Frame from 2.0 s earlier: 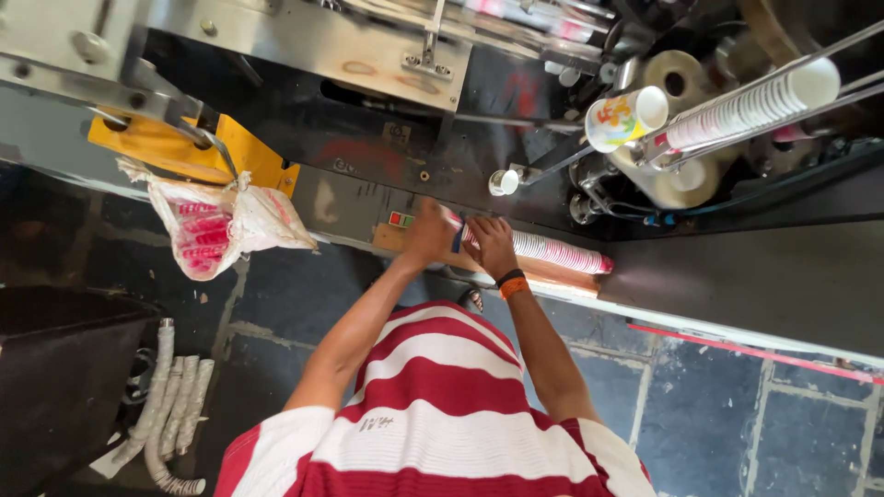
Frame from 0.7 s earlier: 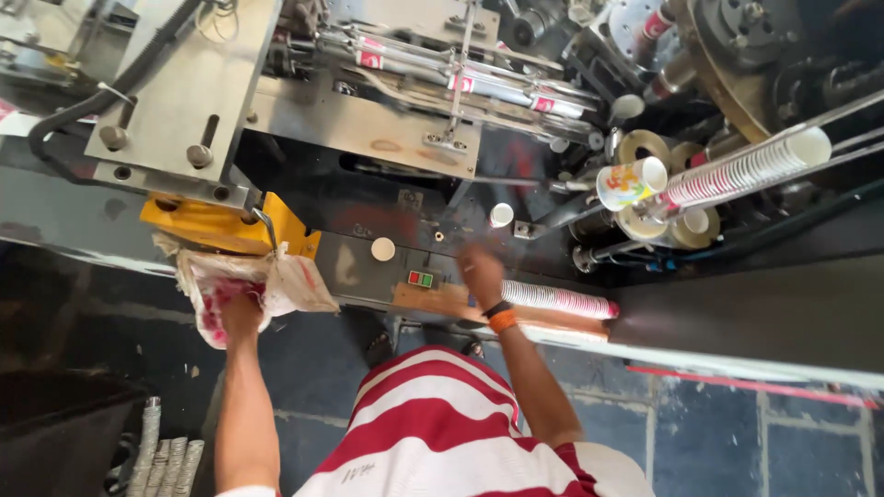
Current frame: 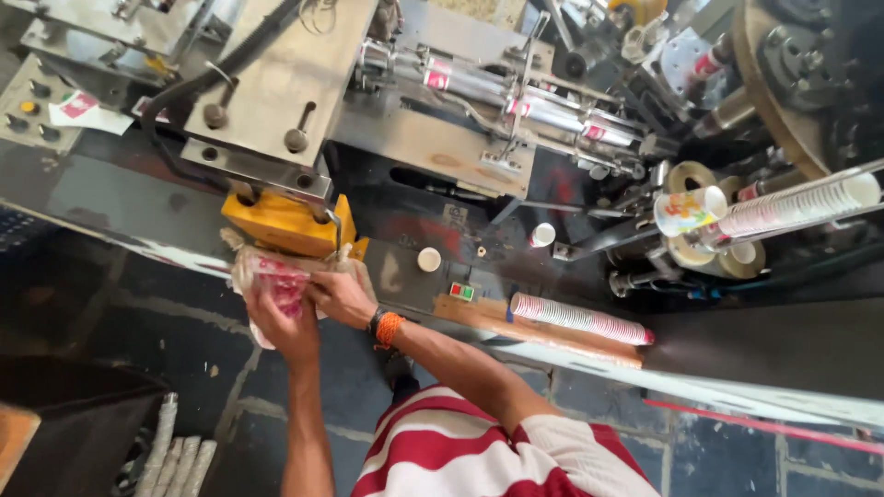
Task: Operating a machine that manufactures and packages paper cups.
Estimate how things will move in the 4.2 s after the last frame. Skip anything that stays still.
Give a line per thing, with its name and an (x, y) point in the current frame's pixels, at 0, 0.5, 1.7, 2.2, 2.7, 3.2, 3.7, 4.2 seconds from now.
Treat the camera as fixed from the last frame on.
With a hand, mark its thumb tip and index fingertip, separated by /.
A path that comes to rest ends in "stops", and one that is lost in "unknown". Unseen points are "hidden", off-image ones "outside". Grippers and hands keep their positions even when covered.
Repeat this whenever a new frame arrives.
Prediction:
clear plastic sleeve with pink print: (280, 287) (302, 298) (587, 338) (576, 355) (537, 392) (502, 379) (470, 374) (448, 321)
left hand: (304, 287)/(278, 282) (287, 293)/(282, 277) (574, 328)/(577, 311) (585, 314)/(590, 314) (472, 343)/(479, 330) (488, 334)/(524, 347) (432, 299)/(437, 295) (435, 271)/(442, 270)
right hand: (301, 291)/(309, 291) (317, 287)/(313, 256) (623, 382)/(612, 382) (591, 393)/(596, 365) (618, 327)/(607, 323) (529, 364)/(525, 368) (507, 382)/(512, 384) (488, 395)/(488, 413)

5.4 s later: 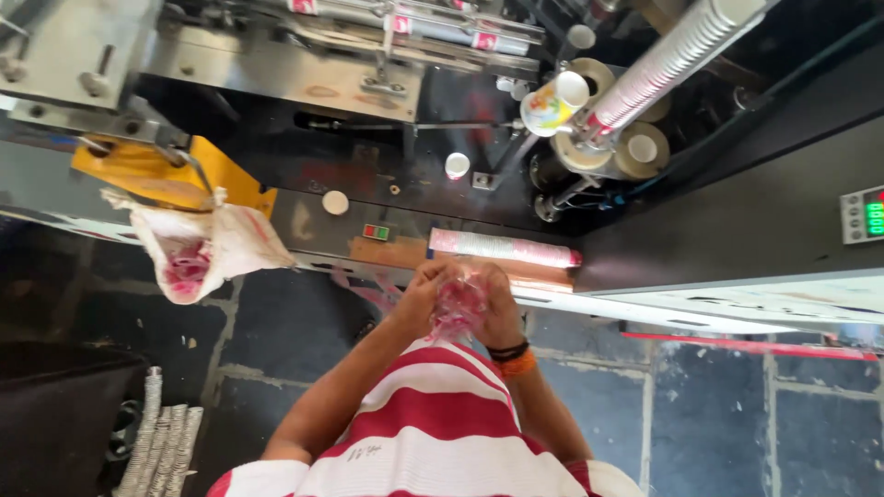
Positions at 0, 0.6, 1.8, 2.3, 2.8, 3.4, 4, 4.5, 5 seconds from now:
long stack of pink and white paper cups: (504, 248) (497, 250) (448, 207) (367, 281) (377, 274) (439, 283) (497, 313) (468, 333) (461, 340)
clear plastic sleeve with pink print: (457, 301) (419, 265) (436, 209) (355, 309) (383, 278) (440, 279) (526, 278) (477, 302) (507, 295)
left hand: (449, 271)/(454, 280) (418, 233)/(426, 234) (438, 215)/(435, 218) (418, 234)/(407, 230) (391, 282)/(373, 264) (440, 277)/(449, 264) (510, 290)/(516, 275) (491, 275)/(494, 278) (518, 264)/(506, 259)
right hand: (497, 278)/(482, 290) (540, 266)/(547, 239) (468, 218)/(463, 224) (431, 219)/(435, 220) (386, 257)/(388, 249) (430, 291)/(430, 278) (505, 286)/(502, 275) (511, 288)/(515, 282) (519, 277)/(519, 266)

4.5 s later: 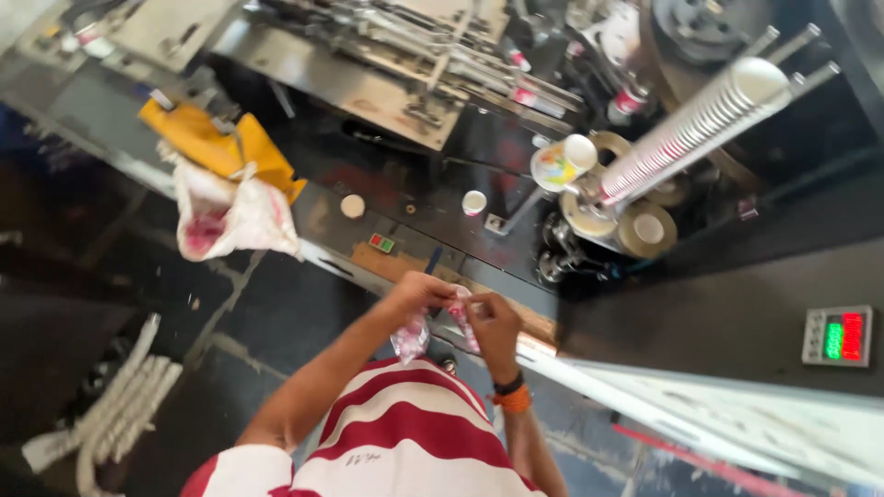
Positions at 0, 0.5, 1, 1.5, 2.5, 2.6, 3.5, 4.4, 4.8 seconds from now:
long stack of pink and white paper cups: (410, 338) (395, 339) hidden hidden hidden hidden (357, 282) (376, 299) (381, 304)
clear plastic sleeve with pink print: (435, 318) (461, 316) (444, 302) (397, 284) hidden hidden (380, 276) stops
short stack of paper cups: (352, 206) (352, 206) (352, 206) (352, 206) (403, 252) (419, 255) hidden hidden hidden
long stack of pink and white paper cups: (691, 131) (691, 131) (691, 131) (691, 131) outside outside (449, 233) (505, 303) (499, 294)
left hand: (453, 293)/(456, 297) (475, 285)/(467, 278) (426, 255)/(432, 237) (359, 208)/(355, 190) (410, 265)/(412, 234) (425, 269)/(428, 235) (392, 251)/(399, 186) (453, 291)/(446, 290) (428, 272)/(431, 272)
right hand: (463, 306)/(468, 302) (469, 295)/(471, 283) (446, 248)/(452, 243) (387, 297)/(388, 258) (766, 100)/outside (876, 31)/outside (447, 281)/(466, 248) (521, 317)/(526, 293) (469, 206)/(481, 187)

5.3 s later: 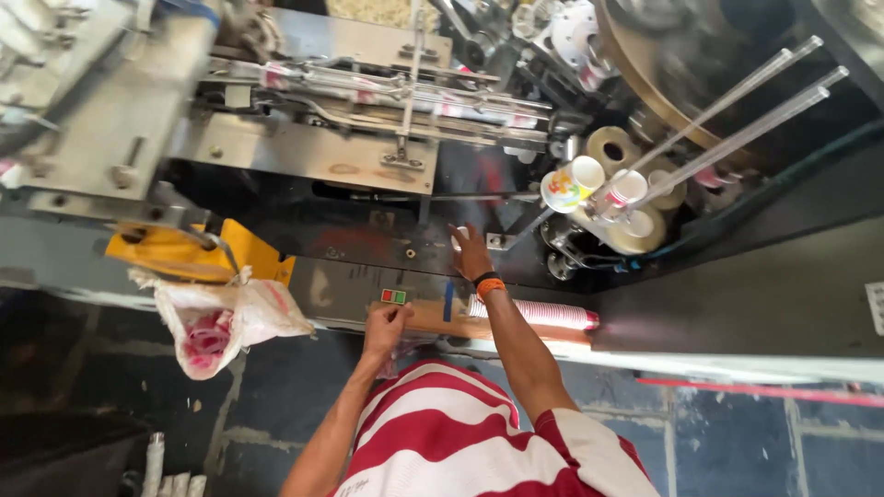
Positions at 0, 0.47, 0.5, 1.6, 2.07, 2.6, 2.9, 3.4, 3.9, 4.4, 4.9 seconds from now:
long stack of pink and white paper cups: (391, 362) hidden hidden hidden hidden hidden hidden (395, 340) (367, 344) (346, 347) (277, 361)
clear plastic sleeve with pink print: (388, 356) hidden hidden hidden hidden hidden hidden (380, 311) (366, 283) (339, 340) (275, 359)
small white and pink paper cup: (459, 239) (463, 235) (463, 235) (463, 235) (463, 235) (415, 251) (460, 227) stops
large yellow printed paper cup: (572, 184) (567, 179) (572, 174) outside hidden hidden hidden hidden hidden hidden hidden
left hand: (408, 304)/(410, 312) (432, 310)/(434, 319) (433, 309)/(436, 318) (447, 321)/(447, 331) (411, 309)/(410, 324) (391, 301)/(380, 282) (413, 305)/(417, 302) (311, 244)/(340, 249) (358, 292)/(367, 285) (317, 319)/(319, 329) (331, 285)/(320, 288)
right hand: (452, 251)/(450, 222) (563, 179)/(603, 159) (568, 179)/(608, 160) outside (474, 227)/(482, 206) (410, 261)/(414, 237) (454, 239)/(455, 212) (401, 337)/(389, 315) (387, 281)/(381, 268) (358, 286)/(353, 277) (508, 31)/(527, 4)

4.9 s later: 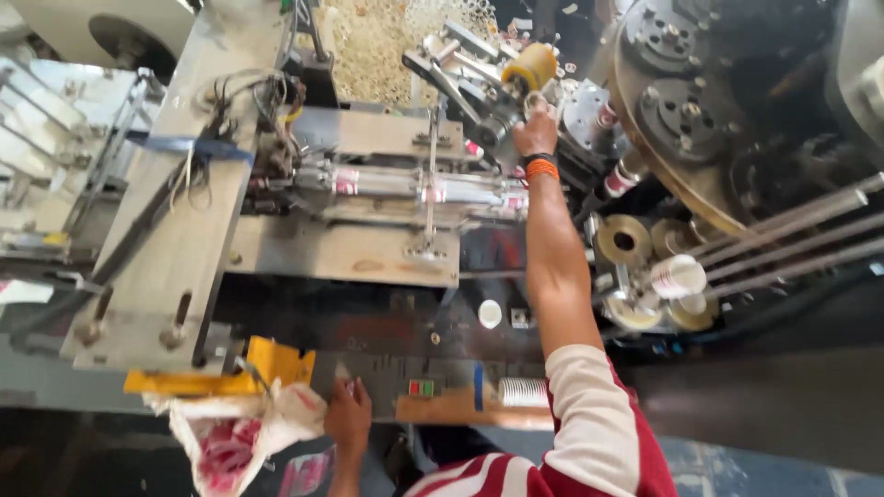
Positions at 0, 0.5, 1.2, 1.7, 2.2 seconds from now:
punched paper scrap strip: (539, 102) (528, 104) (563, 75) (518, 54) hidden
left hand: (360, 381)/(348, 384) (350, 377)/(335, 379) (351, 379)/(334, 380) (361, 388)/(352, 394) outside
right hand: (523, 122)/(538, 98) (509, 119)/(538, 101) (536, 88)/(551, 83) (494, 96)/(498, 86) (470, 405)/(475, 407)

